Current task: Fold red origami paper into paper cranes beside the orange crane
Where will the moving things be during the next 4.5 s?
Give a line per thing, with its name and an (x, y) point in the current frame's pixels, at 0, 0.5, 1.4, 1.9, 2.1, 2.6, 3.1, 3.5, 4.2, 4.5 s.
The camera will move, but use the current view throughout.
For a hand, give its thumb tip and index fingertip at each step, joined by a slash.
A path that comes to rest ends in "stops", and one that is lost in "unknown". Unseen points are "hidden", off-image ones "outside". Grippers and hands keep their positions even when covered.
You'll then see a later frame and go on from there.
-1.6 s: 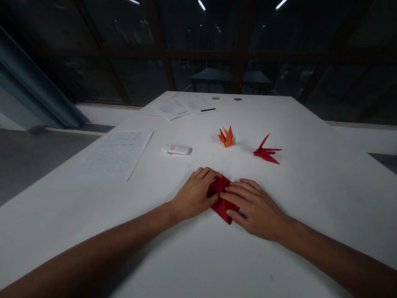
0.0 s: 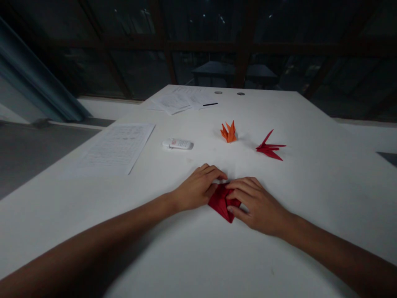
red folded origami paper: (223, 201) (224, 201) (222, 194) (228, 200) (229, 201) (230, 200) (229, 196) (228, 197) (227, 193) (223, 196)
left hand: (215, 185)/(227, 184) (217, 187)/(226, 189) (215, 176)/(227, 171) (223, 191)/(219, 191) (216, 198)/(217, 196) (220, 209)/(216, 197) (214, 186)/(215, 187) (218, 186)/(219, 180) (219, 177)/(216, 167) (227, 179)/(221, 168)
right hand: (230, 208)/(228, 203) (230, 207)/(228, 204) (229, 211)/(221, 193) (247, 194)/(237, 191) (250, 194)/(238, 189) (249, 193)/(235, 185) (245, 183)/(237, 177) (241, 183)/(237, 180) (241, 190)/(240, 178) (237, 193)/(235, 176)

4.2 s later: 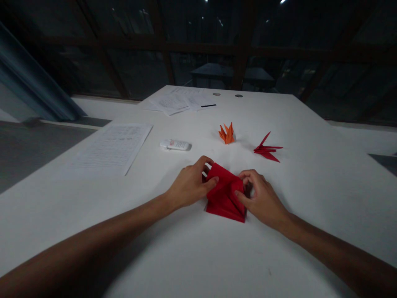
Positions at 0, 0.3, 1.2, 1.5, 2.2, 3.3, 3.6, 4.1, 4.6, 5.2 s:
red folded origami paper: (225, 194) (221, 198) (218, 204) (223, 205) (219, 203) (226, 203) (226, 203) (228, 188) (229, 178) (224, 188)
left hand: (217, 179)/(214, 168) (225, 180)/(220, 169) (216, 170)/(213, 164) (217, 168)/(216, 168) (211, 175)/(215, 165) (220, 198)/(227, 181) (222, 198)/(228, 182) (219, 185)/(220, 184) (215, 184)/(219, 182) (213, 194)/(212, 192)
right hand: (239, 191)/(237, 179) (235, 194)/(232, 177) (226, 210)/(221, 198) (227, 212)/(227, 199) (228, 213)/(218, 203) (233, 199)/(228, 190) (237, 190)/(234, 182) (239, 181)/(238, 173) (245, 182)/(243, 176) (234, 210)/(232, 210)

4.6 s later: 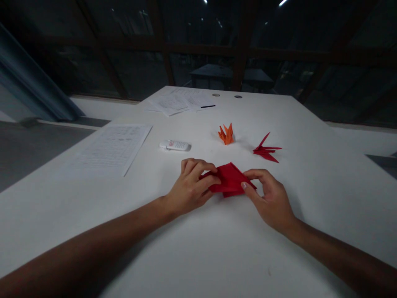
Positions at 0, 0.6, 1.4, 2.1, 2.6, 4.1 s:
red folded origami paper: (229, 180) (224, 190) (228, 191) (229, 191) (228, 189) (222, 180)
left hand: (215, 185)/(219, 183) (213, 196)/(212, 194) (221, 212)/(222, 201) (214, 207)/(218, 203) (218, 201)/(223, 194) (213, 166)/(218, 162)
right hand: (244, 183)/(243, 177) (234, 211)/(232, 212) (248, 184)/(239, 179) (248, 185)/(239, 178) (249, 186)/(239, 178) (233, 194)/(228, 174)

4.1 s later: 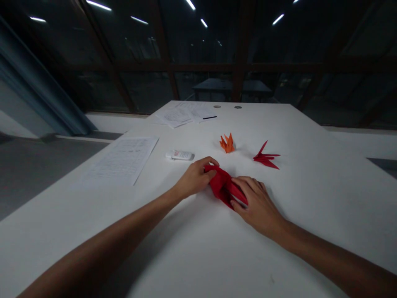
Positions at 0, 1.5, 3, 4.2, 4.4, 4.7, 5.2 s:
red folded origami paper: (223, 186) (224, 192) (224, 206) stops
left hand: (215, 173)/(219, 169) (220, 180)/(218, 171) (222, 210)/(223, 208) (221, 207)/(222, 204) (222, 212)/(220, 207) stops
right hand: (234, 199)/(229, 180) (236, 204)/(229, 195) (231, 208)/(228, 209) (232, 207)/(229, 208) (232, 207)/(229, 209) (232, 209)/(230, 209) (232, 210)/(230, 208)

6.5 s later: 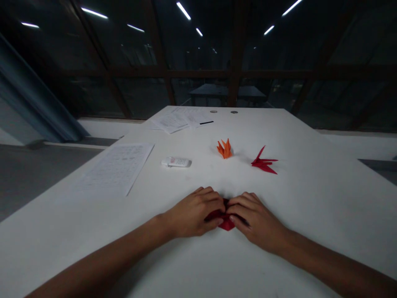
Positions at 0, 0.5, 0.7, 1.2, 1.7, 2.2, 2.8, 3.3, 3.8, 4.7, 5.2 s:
red folded origami paper: (226, 215) (227, 203) (229, 203) (236, 212) (234, 231) (234, 221) (234, 205) (237, 204) (245, 228) (231, 220) (230, 215)
left hand: (223, 223)/(225, 216) (220, 214)/(225, 215) (215, 218)/(222, 221) (218, 225)/(220, 227) (221, 230)/(218, 234) (222, 220)/(228, 222) (230, 210)/(222, 200) (231, 204)/(222, 195) (227, 211)/(228, 197) (227, 218)/(226, 214) (228, 219)/(226, 218)
right hand: (232, 217)/(226, 217) (239, 217)/(230, 213) (243, 197)/(238, 185) (239, 199)/(237, 208) (233, 218)/(237, 208) (233, 211)/(233, 210) (236, 205)/(234, 200) (237, 202)/(236, 202) (240, 219)/(237, 224) (236, 225)/(233, 219) (237, 223)/(235, 225)

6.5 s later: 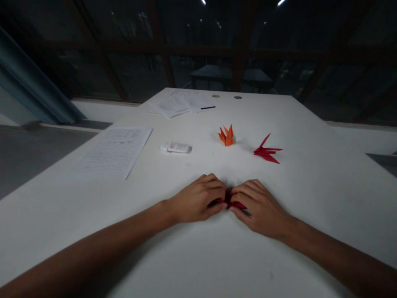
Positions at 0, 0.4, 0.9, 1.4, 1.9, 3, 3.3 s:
red folded origami paper: (228, 201) (227, 201) (228, 195) (238, 173) (235, 179) (229, 187) (230, 186)
left hand: (227, 207)/(225, 204) (225, 205)/(224, 204) (224, 196)/(226, 196) (223, 175)/(214, 156) (241, 188)/(233, 191) (229, 184)/(222, 173) (231, 185)/(222, 171)
right hand: (233, 207)/(231, 205) (234, 201)/(231, 203) (236, 198)/(232, 200) (247, 176)/(244, 177) (242, 180)/(240, 180) (236, 185)/(239, 175) (235, 186)/(243, 181)

